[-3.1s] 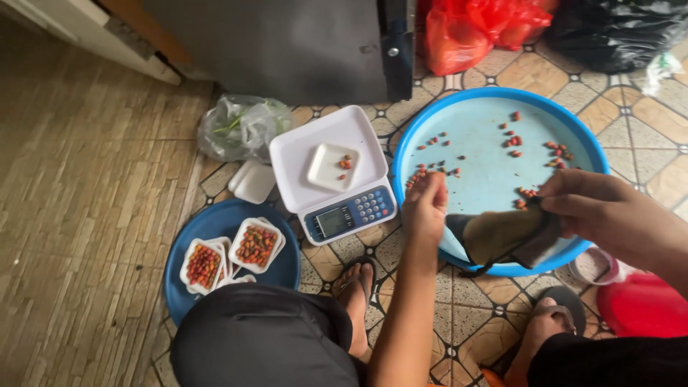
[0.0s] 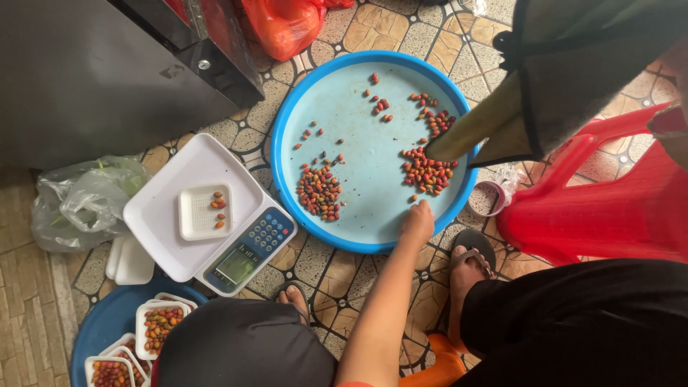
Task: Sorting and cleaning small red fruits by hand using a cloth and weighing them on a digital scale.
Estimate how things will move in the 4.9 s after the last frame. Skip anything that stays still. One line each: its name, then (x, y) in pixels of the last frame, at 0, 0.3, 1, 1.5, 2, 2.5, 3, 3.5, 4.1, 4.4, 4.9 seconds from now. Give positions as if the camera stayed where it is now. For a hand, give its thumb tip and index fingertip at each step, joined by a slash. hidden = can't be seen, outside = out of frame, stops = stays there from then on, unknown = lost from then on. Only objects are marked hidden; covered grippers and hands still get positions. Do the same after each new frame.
dark olive cloth with black trim: hidden hidden (416, 174) (321, 211) (371, 233) (342, 222) (365, 248) (357, 224) (363, 229) (355, 221) (348, 225)
handful of small red fruits: hidden (408, 202) hidden hidden hidden (324, 233) hidden hidden hidden hidden hidden
left hand: (434, 209)/(429, 210) (403, 192)/(411, 188) (366, 193)/(365, 174) (343, 206)/(342, 205) (354, 215)/(346, 201) (346, 212)/(337, 213) (337, 211)/(334, 199) (352, 212)/(342, 195) (352, 210)/(339, 197) (351, 201)/(339, 188) (254, 207)/(253, 203)

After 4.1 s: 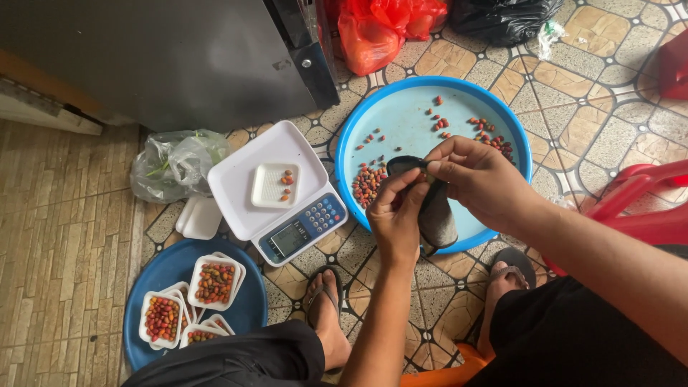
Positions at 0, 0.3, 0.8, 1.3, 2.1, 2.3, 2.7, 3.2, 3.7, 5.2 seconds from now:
dark olive cloth with black trim: (432, 204) (425, 198) (416, 202) (417, 201) (422, 193) (430, 186) (418, 191) (442, 200) (432, 193) (423, 188)
left hand: (427, 184)/(418, 171) (425, 179)/(415, 168) (321, 189)/(320, 187) (291, 196)/(296, 202) (375, 171)/(383, 162) (413, 176)/(414, 162) (416, 185)/(423, 189) (435, 185)/(437, 177) (429, 184)/(430, 177) (422, 183)/(418, 173)
right hand: (430, 168)/(426, 163) (425, 172)/(420, 169) (428, 171)/(428, 171) (433, 171)/(431, 173) (442, 161)/(441, 158) (441, 162)/(437, 152) (420, 190)/(409, 177) (437, 164)/(434, 158) (436, 172)/(432, 169) (428, 181)/(424, 180)

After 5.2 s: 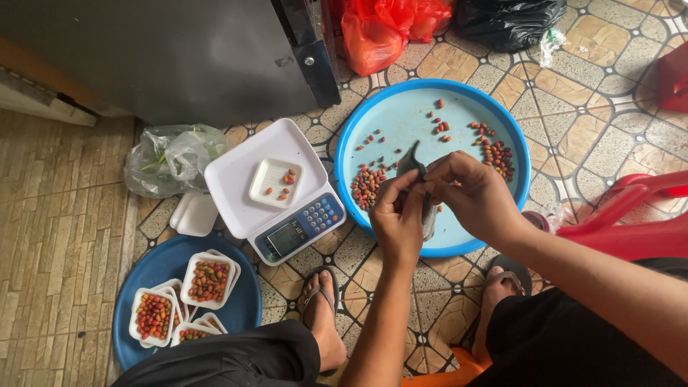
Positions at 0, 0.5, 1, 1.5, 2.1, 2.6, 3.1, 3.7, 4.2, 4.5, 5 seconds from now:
dark olive cloth with black trim: (421, 188) (433, 198) (421, 190) (414, 199) (413, 197) (426, 194) (426, 204) (435, 214) (441, 213) (429, 203) (438, 215)
left hand: (421, 184)/(417, 174) (429, 184)/(423, 173) (415, 181)/(411, 172) (302, 196)/(300, 198) (341, 195)/(343, 194) (396, 179)/(398, 162) (419, 181)/(426, 181) (425, 185)/(423, 177) (440, 191)/(432, 181) (430, 194)/(423, 185) (434, 185)/(428, 175)
right hand: (427, 182)/(423, 180) (432, 170)/(430, 171) (431, 173)/(433, 171) (437, 172)/(436, 171) (441, 168)/(441, 168) (449, 157)/(449, 157) (428, 181)/(424, 172) (432, 176)/(429, 170) (445, 170)/(440, 171) (436, 183)/(428, 182) (439, 167)/(436, 171)

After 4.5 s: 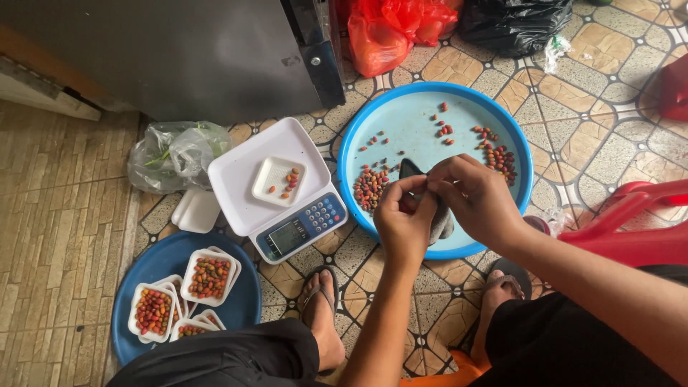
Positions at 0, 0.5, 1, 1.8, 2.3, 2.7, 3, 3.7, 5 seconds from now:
dark olive cloth with black trim: (432, 202) (441, 214) (434, 215) (430, 208) (428, 210) (434, 201) (439, 196) (452, 191) (417, 188)
left hand: (434, 193)/(427, 185) (438, 185)/(432, 174) (420, 178)/(418, 173) (307, 195)/(311, 197) (322, 198)/(323, 196) (388, 179)/(389, 175) (400, 169)/(400, 161) (444, 181)/(440, 164) (415, 180)/(413, 173)
right hand: (440, 183)/(432, 181) (443, 167)/(439, 171) (429, 176)/(426, 176) (447, 167)/(449, 176) (449, 167)/(452, 173) (456, 156)/(458, 159) (456, 147)/(460, 152) (457, 147)/(458, 149) (422, 183)/(414, 175)

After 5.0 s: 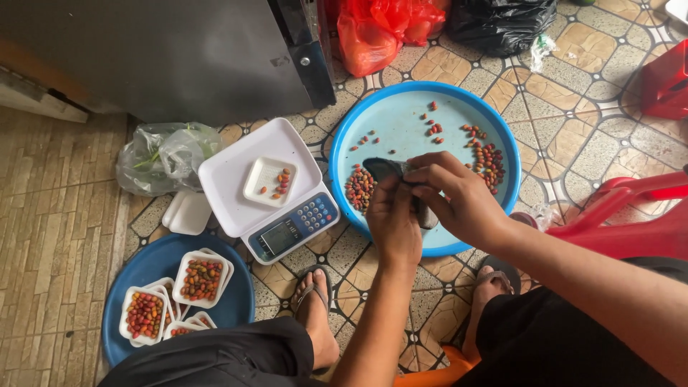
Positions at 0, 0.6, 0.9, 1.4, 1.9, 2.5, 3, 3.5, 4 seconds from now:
dark olive cloth with black trim: (409, 188) (421, 195) (427, 206) (427, 201) (421, 195) (424, 198) (428, 198) (425, 197) (428, 207)
left hand: (406, 180)/(404, 173) (411, 183)/(410, 173) (416, 182)/(413, 173) (414, 183)/(410, 171) (410, 177)/(407, 167) (424, 184)/(418, 172) (428, 184)/(421, 172) (423, 181)/(419, 172) (421, 179)/(418, 170)
right hand: (413, 183)/(405, 176) (419, 175)/(414, 171) (424, 171)/(420, 166) (428, 169)/(422, 163) (429, 173)/(422, 164) (426, 177)/(419, 168) (436, 173)/(431, 171) stops

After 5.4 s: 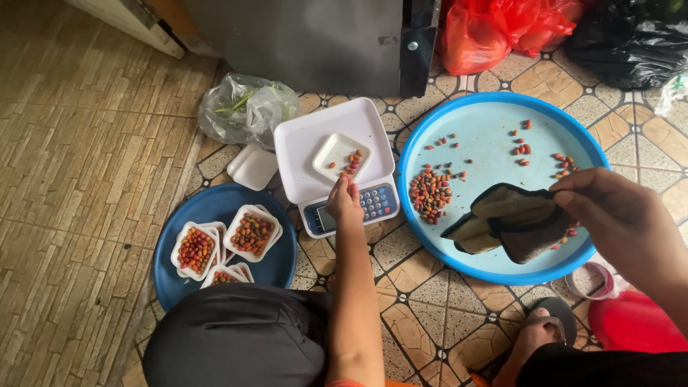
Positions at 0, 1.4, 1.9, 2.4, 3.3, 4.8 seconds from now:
dark olive cloth with black trim: (511, 221) hidden hidden outside (555, 188) (503, 221)
handful of small red fruits: hidden (526, 238) (526, 238) (520, 246) (484, 207) hidden
left hand: (345, 174)/(343, 176) (494, 254)/(494, 247) (504, 252)/(508, 248) (503, 260)/(508, 255) (473, 194)/(477, 194) (504, 193)/(509, 186)

